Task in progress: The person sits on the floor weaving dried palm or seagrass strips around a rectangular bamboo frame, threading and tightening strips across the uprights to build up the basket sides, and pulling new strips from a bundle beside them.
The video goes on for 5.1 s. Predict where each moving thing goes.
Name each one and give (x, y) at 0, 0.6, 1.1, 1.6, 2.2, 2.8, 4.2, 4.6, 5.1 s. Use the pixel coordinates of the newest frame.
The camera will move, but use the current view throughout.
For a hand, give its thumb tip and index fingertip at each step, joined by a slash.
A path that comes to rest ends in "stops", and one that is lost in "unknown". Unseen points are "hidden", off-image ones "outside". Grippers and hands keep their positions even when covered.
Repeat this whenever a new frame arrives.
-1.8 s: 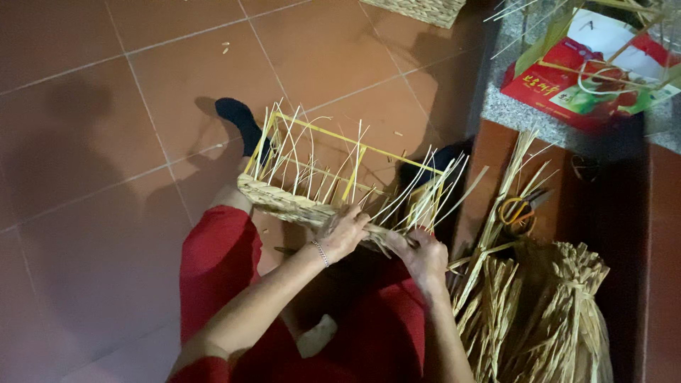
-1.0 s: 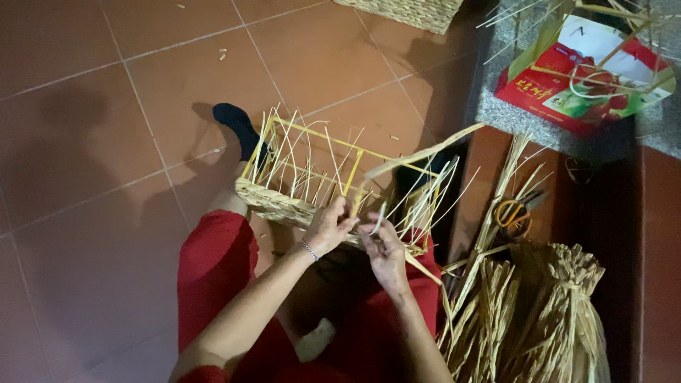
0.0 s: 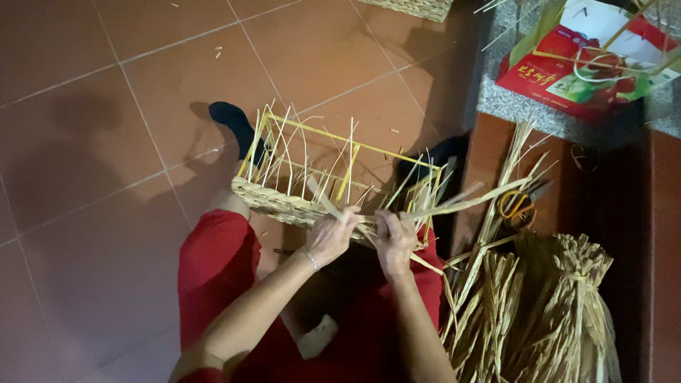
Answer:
partly woven basket with yellow frame: (336, 190) (336, 189) (335, 189) (336, 189) (335, 190) (335, 189) (331, 189) (330, 188) (309, 184)
left hand: (354, 221)/(353, 213) (361, 207)/(359, 197) (362, 207)/(361, 202) (364, 229)/(369, 220) (362, 215)/(357, 206) (370, 221)/(373, 212) (359, 239)/(358, 234) (370, 216)/(366, 212) (351, 212)/(350, 208)
right hand: (380, 218)/(378, 212) (379, 248)/(385, 235) (392, 234)/(392, 226) (390, 227)/(394, 224) (375, 226)/(389, 202) (378, 229)/(375, 219) (375, 229)/(381, 227) (383, 239)/(387, 242) (416, 274)/(415, 278)

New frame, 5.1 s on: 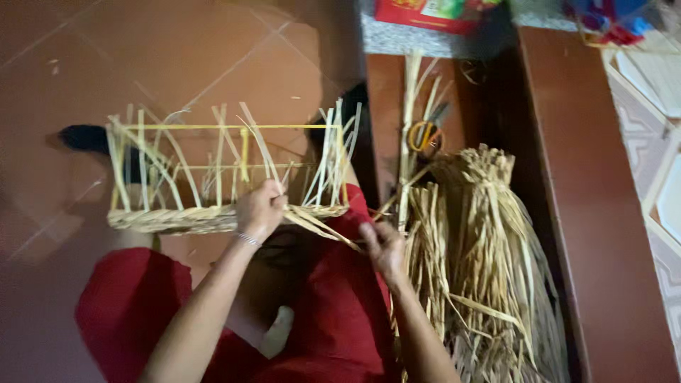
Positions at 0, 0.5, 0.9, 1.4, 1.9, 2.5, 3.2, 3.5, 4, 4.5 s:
partly woven basket with yellow frame: (229, 181) (224, 177) (229, 178) (233, 178) (242, 174) (249, 173) stops
dried seagrass strip: hidden (401, 234) (402, 221) (418, 197) (389, 199) (363, 206) (360, 201) (363, 205) (324, 132) (290, 129)
left hand: (284, 194)/(281, 190) (279, 198)/(275, 192) (283, 198)/(278, 194) (287, 198)/(282, 195) (289, 204)/(286, 201) (292, 223)/(295, 220) (298, 194)/(287, 162) (296, 206)/(308, 196) (304, 190)/(300, 193) (299, 192)/(292, 185)
right hand: (364, 230)/(364, 233) (396, 192)/(406, 199) (408, 184)/(408, 183) (420, 178)/(420, 169) (367, 186)/(363, 185) (308, 206)/(313, 205) (322, 223)/(325, 215) (349, 219)/(351, 213) (329, 203)/(328, 198) (311, 196)/(319, 188)

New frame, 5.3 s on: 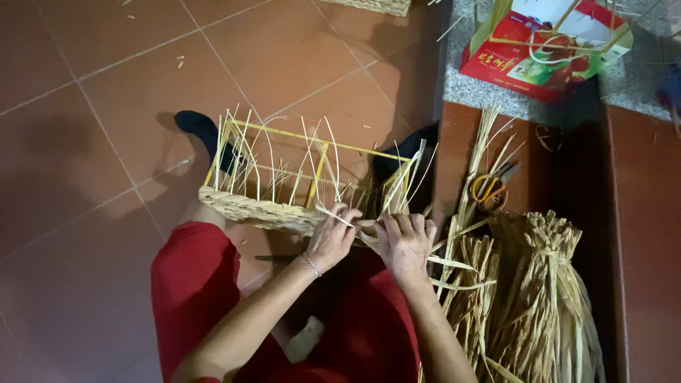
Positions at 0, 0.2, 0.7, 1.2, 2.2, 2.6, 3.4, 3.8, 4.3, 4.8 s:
partly woven basket with yellow frame: (306, 186) (305, 184) (304, 187) (288, 187) (290, 185) (299, 187) stops
dried seagrass strip: (410, 245) (409, 244) (400, 271) (366, 280) (370, 271) hidden hidden hidden hidden hidden
dried seagrass strip: hidden hidden hidden hidden (439, 255) (422, 292) (422, 270) (419, 246) (419, 251) (435, 183)
left hand: (355, 229)/(355, 218) (354, 231)/(350, 228) (357, 216)/(350, 212) (346, 211)/(337, 213) (341, 226)/(342, 225) (343, 236)/(344, 233) (351, 226)/(348, 207) (355, 219)/(348, 179) (346, 236)/(358, 228) (356, 219)/(352, 218)
right hand: (373, 225)/(383, 214) (370, 226)/(385, 227) (369, 243)/(382, 250) (387, 315)/(390, 322) (437, 238)/(439, 238) (377, 240)/(385, 240) (366, 234)/(374, 234) (362, 263)/(378, 242) (409, 265)/(410, 254) (381, 243)/(382, 234)

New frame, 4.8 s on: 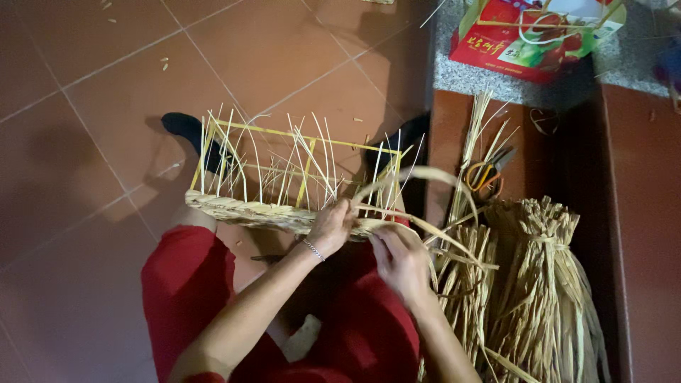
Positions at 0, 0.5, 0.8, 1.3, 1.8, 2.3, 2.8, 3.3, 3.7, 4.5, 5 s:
dried seagrass strip: (431, 173) (394, 126) (414, 173) (401, 178) (391, 170) (458, 212) (442, 234) (445, 224) (427, 241) (422, 162) (425, 165)
left hand: (352, 214)/(348, 213) (357, 209)/(343, 204) (361, 218)/(363, 211) (361, 218)/(356, 216) (356, 227)/(352, 225) (356, 233)/(358, 231) (363, 216)/(368, 213) (362, 215)/(361, 188) (367, 224)/(368, 218) (365, 214)/(357, 210) (368, 213)/(354, 203)
right hand: (377, 238)/(376, 229) (390, 204)/(376, 212) (381, 225)/(367, 227) (386, 227)/(386, 217) (371, 220)/(381, 191) (384, 223)/(391, 222) (389, 240)/(387, 242) (399, 233)/(399, 229) (397, 230)/(403, 230) (440, 241)/(438, 231) (400, 214)/(389, 214)

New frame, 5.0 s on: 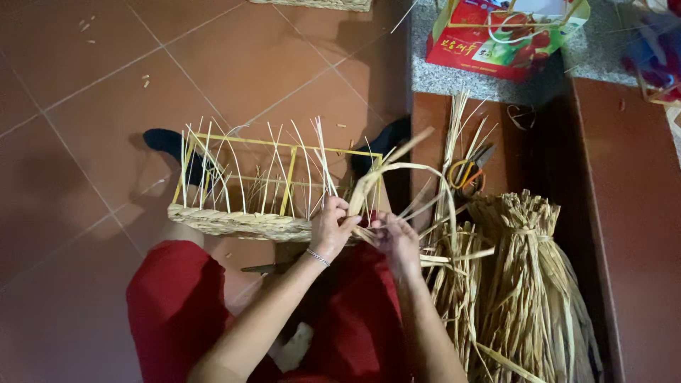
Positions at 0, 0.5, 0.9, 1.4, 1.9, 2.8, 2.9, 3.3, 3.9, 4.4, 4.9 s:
dried seagrass strip: (410, 166) (421, 204) (427, 243) (443, 246) (441, 233) (407, 134) (392, 122) (380, 135) (376, 136) (376, 137) (380, 140)
left hand: (357, 217)/(343, 208) (365, 228)/(362, 225) (358, 235)/(355, 233) (361, 221)/(357, 221) (364, 223)/(361, 214) (367, 212)/(361, 208) (365, 211)/(357, 203) (365, 213)/(353, 198) (360, 215)/(352, 200) (361, 214)/(352, 199) (364, 214)/(360, 216)
right hand: (389, 216)/(379, 217) (373, 224)/(379, 200) (370, 225)/(383, 217) (379, 243)/(389, 245) (381, 256)/(397, 241) (407, 241)/(411, 234) (392, 224)/(391, 215) (380, 206)/(378, 204) (381, 217)/(377, 214) (380, 218)/(373, 215) (370, 215)/(362, 210)

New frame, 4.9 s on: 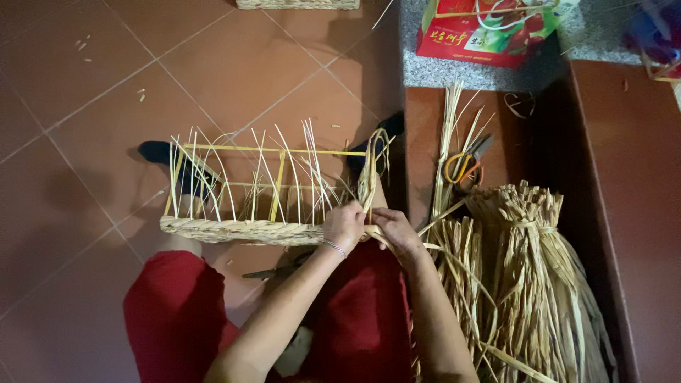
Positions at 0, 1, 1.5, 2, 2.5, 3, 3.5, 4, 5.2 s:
partly woven basket with yellow frame: (268, 196) (265, 197) (278, 198) (263, 197) (311, 165) (310, 173) (337, 191) (341, 182) (343, 180)
dried seagrass strip: (377, 138) (398, 190) (413, 246) (403, 238) (349, 261) (338, 265) (363, 257) (354, 254) (342, 238)
left hand: (365, 213)/(361, 216) (347, 243)/(360, 230) (381, 222)/(371, 228) (360, 212)/(357, 221) (260, 197)/(262, 193) (243, 215)/(249, 214) (265, 217)/(269, 217) (275, 213)/(280, 205) (281, 217)/(271, 203)
right hand: (371, 214)/(363, 210) (416, 230)/(406, 241) (447, 239)/(439, 242) (439, 241)/(436, 241) (361, 272)/(361, 267) (364, 277)/(356, 273) (415, 257)/(406, 252) (389, 265)/(379, 269) (304, 220)/(304, 216)

